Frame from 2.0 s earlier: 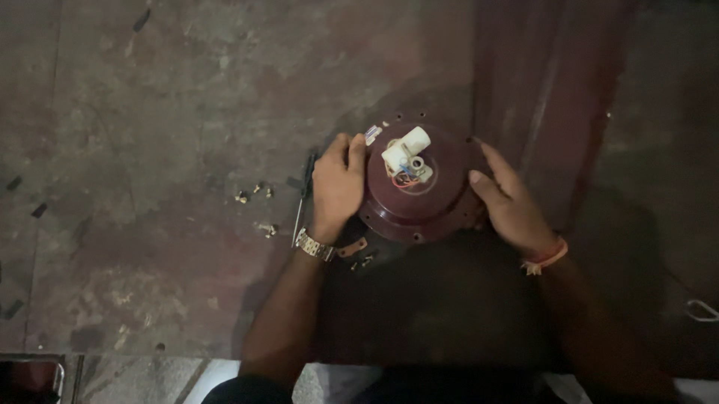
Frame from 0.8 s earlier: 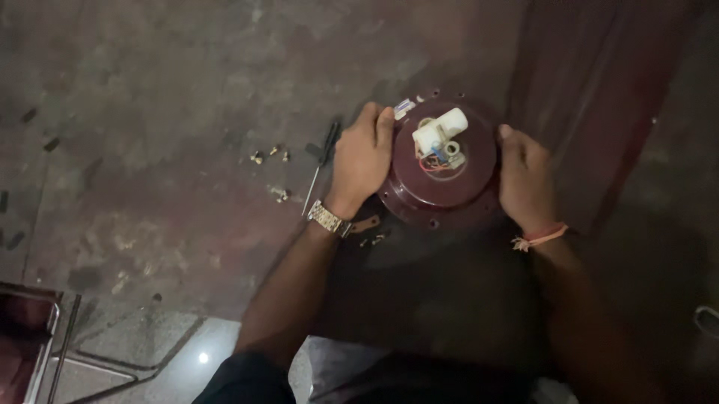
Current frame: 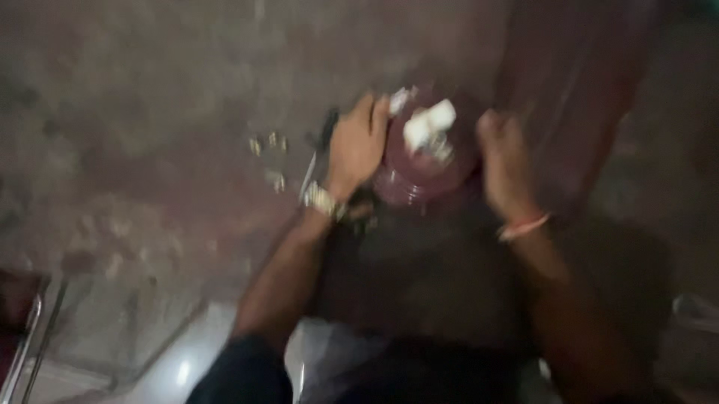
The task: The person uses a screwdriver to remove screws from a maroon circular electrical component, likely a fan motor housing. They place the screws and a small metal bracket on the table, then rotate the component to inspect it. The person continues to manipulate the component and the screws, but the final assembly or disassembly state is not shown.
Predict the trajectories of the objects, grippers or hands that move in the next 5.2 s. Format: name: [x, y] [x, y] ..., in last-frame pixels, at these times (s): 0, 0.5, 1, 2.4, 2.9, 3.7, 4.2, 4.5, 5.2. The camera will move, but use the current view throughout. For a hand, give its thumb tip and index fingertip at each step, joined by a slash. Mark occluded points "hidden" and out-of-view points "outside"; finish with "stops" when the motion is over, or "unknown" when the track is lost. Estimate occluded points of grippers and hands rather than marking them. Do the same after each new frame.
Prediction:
maroon fan motor housing: [429, 146] [432, 164] stops
small metal screw: [361, 244] [361, 244] [361, 244] [356, 242] [377, 234] [411, 221] stops
left hand: [384, 118]/[372, 118] [384, 120]/[378, 129] [382, 116]/[376, 132] [358, 241]/[355, 232] [417, 225]/[406, 221] [411, 217]/[409, 207] [411, 229]/[417, 216] [416, 225]/[408, 213] [416, 225]/[412, 214]
right hand: [489, 127]/[481, 142] [455, 149]/[464, 126] [451, 148]/[467, 124] [447, 150]/[461, 128] stops

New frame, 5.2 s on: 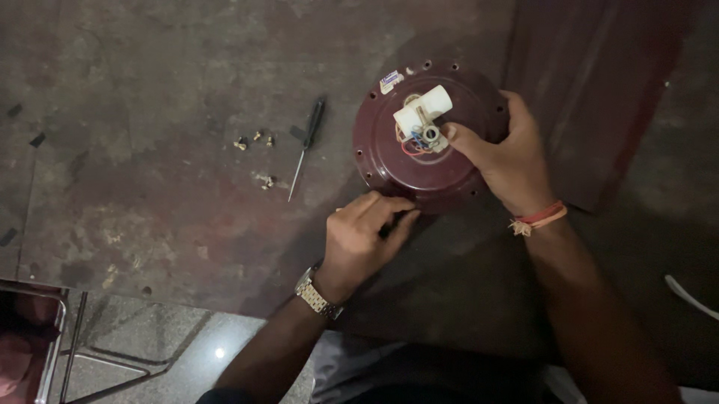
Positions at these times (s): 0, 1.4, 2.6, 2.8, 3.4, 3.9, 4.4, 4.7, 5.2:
black-handled screwdriver: [306, 148] [306, 148] [306, 148] [306, 148] [306, 148] [306, 148] [353, 192] [372, 232] [380, 236]
left hand: [415, 212]/[408, 201] [388, 201]/[378, 193] [413, 214]/[411, 200] [382, 193]/[370, 179] [368, 171]/[360, 152] [312, 138]/[284, 118] [352, 202]/[329, 186] [363, 231]/[363, 221] [362, 238]/[368, 229]

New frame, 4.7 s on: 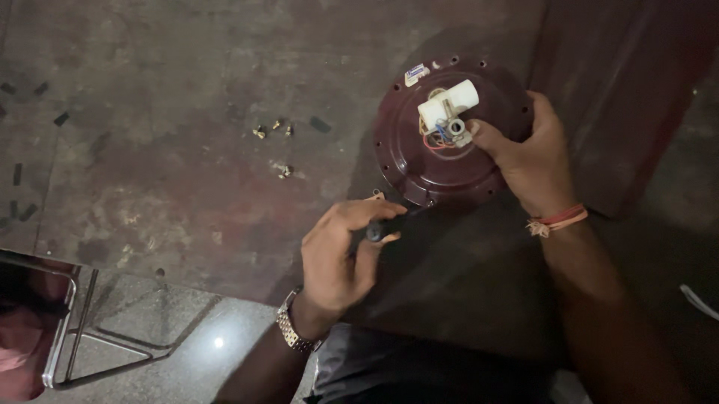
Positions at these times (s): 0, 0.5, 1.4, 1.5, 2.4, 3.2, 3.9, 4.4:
black-handled screwdriver: [393, 223] [400, 228] [423, 211] [426, 210] hidden hidden hidden hidden
left hand: [383, 223]/[385, 212] [381, 230]/[389, 220] [397, 229]/[408, 217] [403, 233]/[413, 224] [418, 231]/[418, 207] [430, 240]/[429, 199] [433, 237]/[436, 203] [437, 231]/[435, 194]

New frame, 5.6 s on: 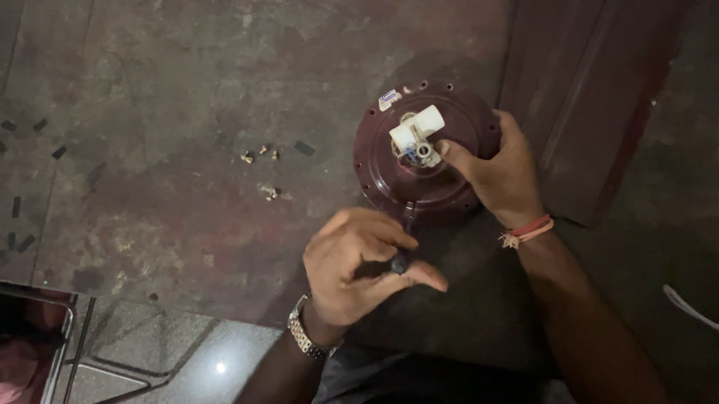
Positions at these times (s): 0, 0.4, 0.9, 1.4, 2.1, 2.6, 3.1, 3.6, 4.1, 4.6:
black-handled screwdriver: [402, 252] [399, 250] [395, 247] [389, 247] [300, 196] [250, 255] stops
left hand: [435, 279]/[386, 252] [380, 243]/[391, 204] [400, 256]/[386, 222] [402, 244]/[383, 221] [321, 188]/[309, 168] [359, 126]/[350, 118] [362, 122]/[362, 113] [361, 115]/[360, 110] [357, 107]/[364, 96] [356, 116]/[375, 99]
right hand: [444, 142]/[467, 113] [441, 142]/[466, 115] [442, 142]/[465, 113] [441, 143]/[466, 117] [446, 145]/[468, 115] [449, 129]/[466, 116] [498, 93]/[494, 112] [489, 104]/[490, 103] [491, 120]/[480, 112] [502, 124]/[472, 113]

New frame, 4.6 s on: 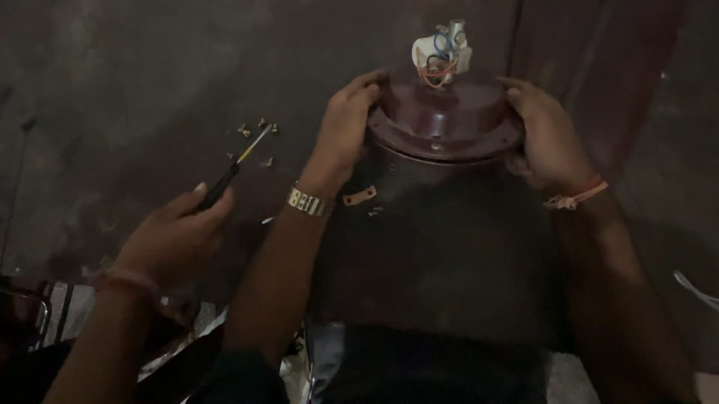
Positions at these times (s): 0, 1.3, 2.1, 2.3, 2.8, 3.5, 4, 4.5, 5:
maroon fan motor housing: [444, 108] [445, 127] [444, 115] [444, 117] [450, 122] [458, 123] [459, 123] [458, 126] [461, 132]
short brass screw: [245, 132] [245, 132] [245, 132] [245, 132] [245, 132] [245, 132] [245, 132] [245, 132] [253, 152]
left hand: [372, 86]/[388, 73] [378, 99]/[383, 81] [376, 96]/[373, 70] [373, 99]/[370, 75] [381, 100]/[377, 73] [387, 110]/[381, 82] [387, 113]/[380, 85] [353, 111]/[340, 92] [251, 153]/[247, 142]
right hand: [519, 90]/[487, 84] [508, 94]/[491, 77] [501, 137]/[509, 108] [487, 149]/[501, 108] [496, 154]/[507, 115] [498, 159]/[513, 114] [505, 164]/[514, 121] [506, 164]/[511, 123] [508, 170]/[523, 131]

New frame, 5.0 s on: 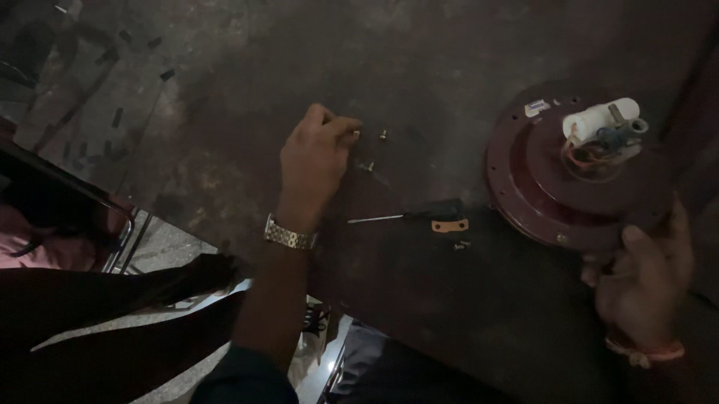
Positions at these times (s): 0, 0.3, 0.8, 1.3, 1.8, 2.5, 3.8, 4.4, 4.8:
maroon fan motor housing: [582, 169] [580, 173] [578, 169] [576, 163] [576, 159] [568, 158] [561, 166] stops
short brass screw: [355, 134] [354, 133] [401, 217] [439, 250] [457, 266] hidden [503, 280] stops
small metal screw: [458, 247] [458, 247] [458, 247] [458, 247] [458, 247] hidden [571, 226] [511, 230] [476, 252]
left hand: [354, 135]/[353, 123] [355, 131]/[349, 127] [391, 211]/[390, 204] [439, 254]/[440, 242] [456, 275]/[454, 264] [488, 260]/[487, 252] [561, 214]/[566, 218] [500, 237]/[498, 227] [463, 251]/[458, 236]
right hand: [630, 229]/[661, 189] [632, 231]/[651, 189] [632, 229]/[655, 179] [627, 223]/[652, 175] [627, 218]/[652, 175] [622, 213]/[652, 169] [605, 215]/[649, 165] stops

